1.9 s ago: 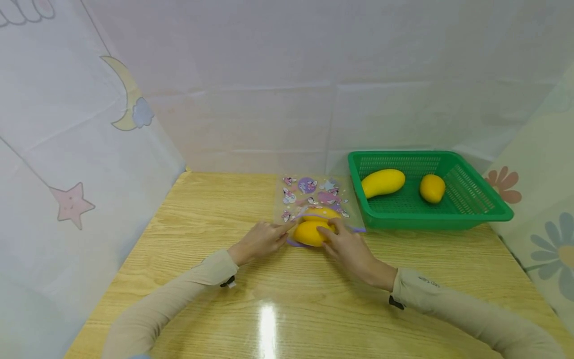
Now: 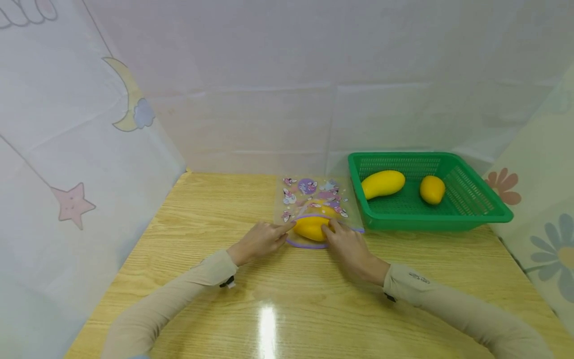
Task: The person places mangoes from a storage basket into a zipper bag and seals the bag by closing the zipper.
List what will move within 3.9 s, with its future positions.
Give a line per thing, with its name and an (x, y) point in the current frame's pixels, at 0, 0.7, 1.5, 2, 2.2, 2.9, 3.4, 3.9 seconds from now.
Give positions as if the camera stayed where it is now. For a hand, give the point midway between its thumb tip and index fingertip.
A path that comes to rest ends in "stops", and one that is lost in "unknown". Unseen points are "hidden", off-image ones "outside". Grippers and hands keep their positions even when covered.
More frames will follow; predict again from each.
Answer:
right hand: (334, 233) (331, 234) (338, 227) (341, 222) (343, 219) (355, 200) (366, 184) (377, 169)

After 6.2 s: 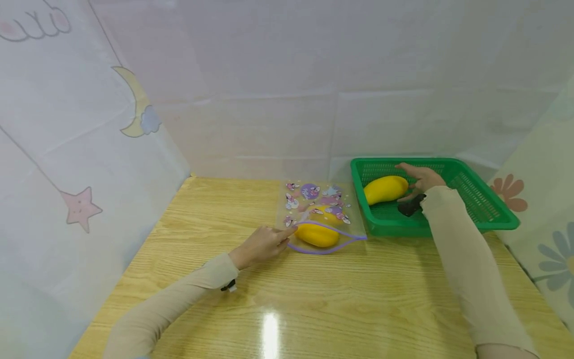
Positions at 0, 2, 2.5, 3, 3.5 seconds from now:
long yellow mango: (386, 188) (388, 186) (390, 184) (391, 182) (397, 179)
right hand: (404, 174) (413, 176) (417, 170) (419, 167) (426, 169)

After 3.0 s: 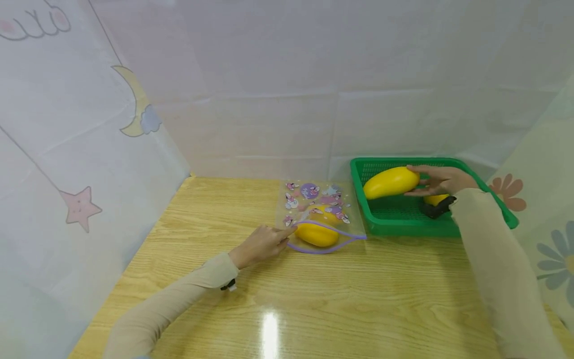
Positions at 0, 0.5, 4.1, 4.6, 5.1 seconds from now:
long yellow mango: (391, 182) (397, 178) (406, 180) (403, 183) (400, 185)
right hand: (419, 167) (425, 169) (480, 174) unknown

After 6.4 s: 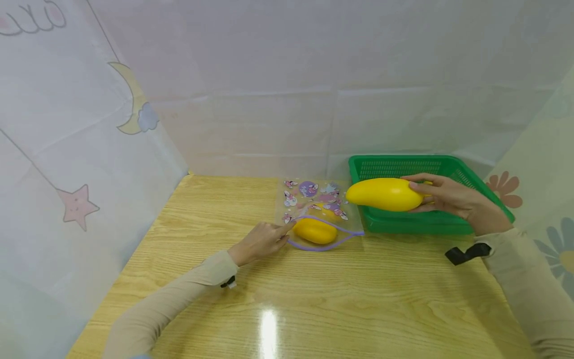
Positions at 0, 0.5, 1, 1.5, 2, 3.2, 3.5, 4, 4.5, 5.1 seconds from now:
long yellow mango: (386, 194) (379, 199) (371, 207) (362, 212) (357, 218) (341, 234) (338, 236) (332, 240) (330, 242) (325, 245)
right hand: (414, 185) (408, 192) (400, 198) (392, 204) (384, 211) (366, 223) (363, 226) (357, 234) (355, 238) (348, 241)

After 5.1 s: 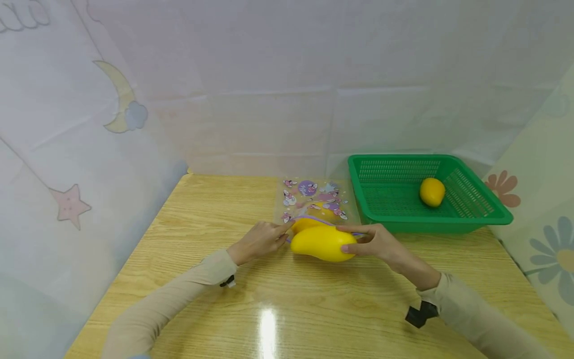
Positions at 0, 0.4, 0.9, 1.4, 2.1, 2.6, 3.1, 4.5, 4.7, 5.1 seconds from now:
long yellow mango: (324, 243) (322, 242) (319, 241) (319, 242) (318, 239) (317, 237) (316, 237) (314, 230) stops
right hand: (347, 240) (344, 240) (340, 243) (339, 245) (335, 243) (335, 239) (332, 244) (336, 236) (338, 236) (341, 233)

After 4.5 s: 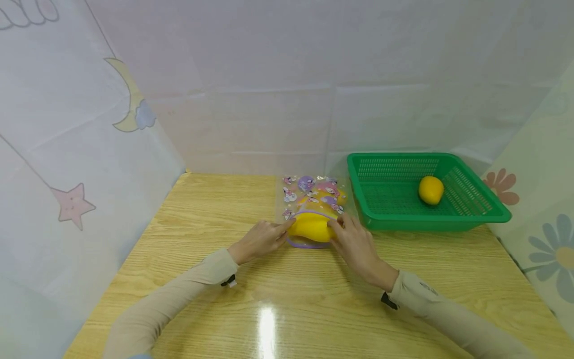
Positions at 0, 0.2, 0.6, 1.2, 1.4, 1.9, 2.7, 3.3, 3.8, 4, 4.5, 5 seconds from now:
right hand: (336, 235) (337, 234) (340, 232) (340, 235) (340, 236) (341, 231) (353, 209) (371, 192) (386, 179) (392, 174) (408, 165) unknown

